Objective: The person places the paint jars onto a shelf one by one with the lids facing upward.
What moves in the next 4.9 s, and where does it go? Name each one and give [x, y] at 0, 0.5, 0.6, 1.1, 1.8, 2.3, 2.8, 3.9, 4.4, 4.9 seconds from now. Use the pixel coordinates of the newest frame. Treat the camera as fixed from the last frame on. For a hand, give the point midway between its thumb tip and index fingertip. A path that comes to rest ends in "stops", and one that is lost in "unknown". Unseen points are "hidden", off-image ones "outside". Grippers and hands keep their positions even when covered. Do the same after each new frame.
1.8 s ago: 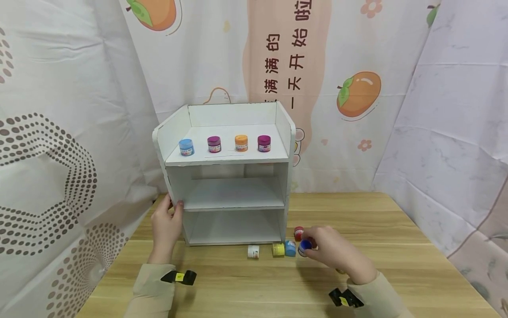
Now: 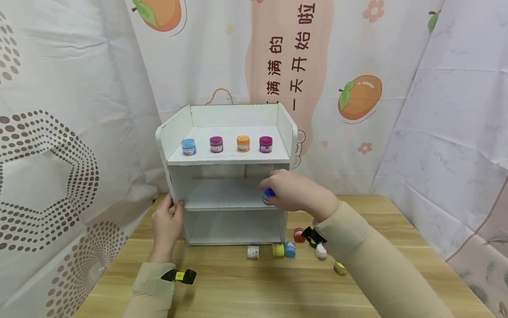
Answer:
right hand: [269, 198] [264, 192] [264, 191] [265, 188] [267, 187] [263, 188] [267, 199] [306, 214] [315, 224] [320, 228]

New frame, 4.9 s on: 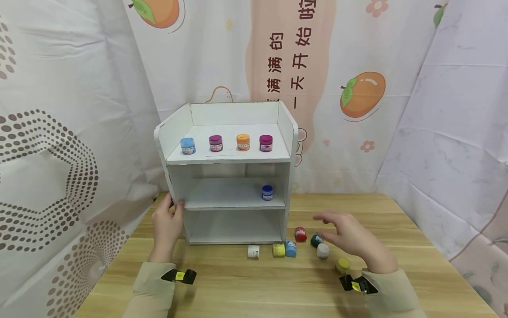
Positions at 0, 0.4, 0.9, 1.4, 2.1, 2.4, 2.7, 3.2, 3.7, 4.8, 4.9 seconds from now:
white paint jar: [322, 251] [322, 251] [322, 251] [321, 251] [311, 254] [306, 256] stops
right hand: [321, 228] [322, 236] [327, 249] [327, 251] [316, 255] [311, 256] [310, 255] [312, 256] [312, 253] [311, 257] [311, 257]

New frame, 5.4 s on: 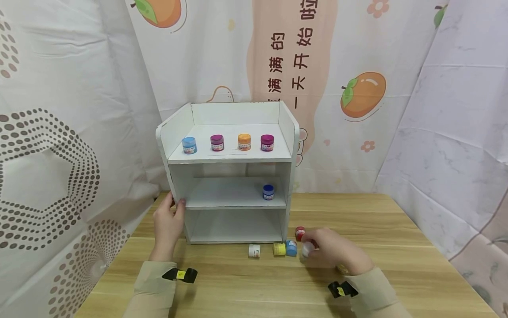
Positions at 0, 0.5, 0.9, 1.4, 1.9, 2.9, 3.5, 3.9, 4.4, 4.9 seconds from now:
white paint jar: [307, 250] [307, 245] [302, 242] [284, 232] [267, 216] [245, 188] stops
right hand: [312, 254] [310, 248] [304, 246] [287, 237] [271, 221] [247, 190] [246, 191] [246, 194] [246, 195] [243, 190]

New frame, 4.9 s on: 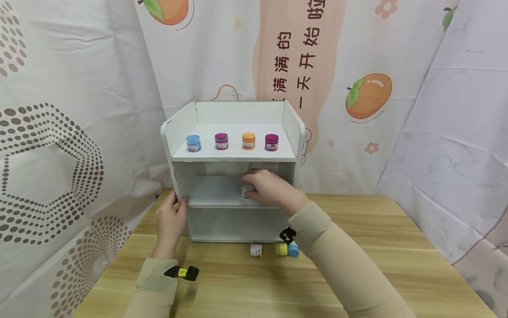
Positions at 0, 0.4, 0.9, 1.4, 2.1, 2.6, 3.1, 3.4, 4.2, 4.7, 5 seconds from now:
right hand: [247, 190] [250, 201] [273, 215] [293, 219] [301, 230] [301, 242] [299, 250] [297, 252] [299, 251] [305, 253] [305, 256]

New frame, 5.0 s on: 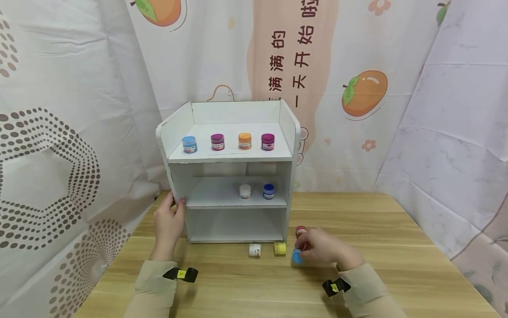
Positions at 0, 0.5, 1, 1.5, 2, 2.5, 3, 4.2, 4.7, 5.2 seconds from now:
right hand: [303, 255] [306, 253] [306, 245] [307, 245] [303, 255] [304, 253] [305, 252] [307, 251] [308, 248] [305, 255]

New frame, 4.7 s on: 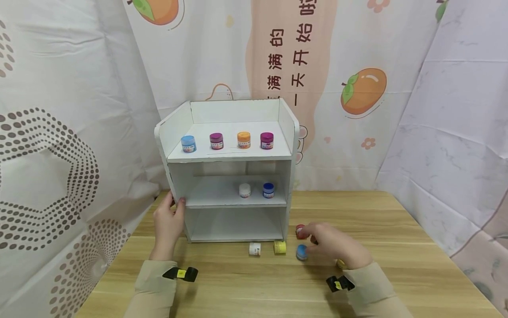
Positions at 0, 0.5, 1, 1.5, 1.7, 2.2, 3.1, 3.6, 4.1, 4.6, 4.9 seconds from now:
light blue paint jar: [302, 253] [302, 252] [302, 251] [299, 242] [297, 243] [279, 238] [235, 197] [229, 185] [220, 187] stops
right hand: [307, 246] [305, 253] [305, 253] [300, 247] [298, 247] [280, 242] [238, 200] [230, 187] [220, 189] stops

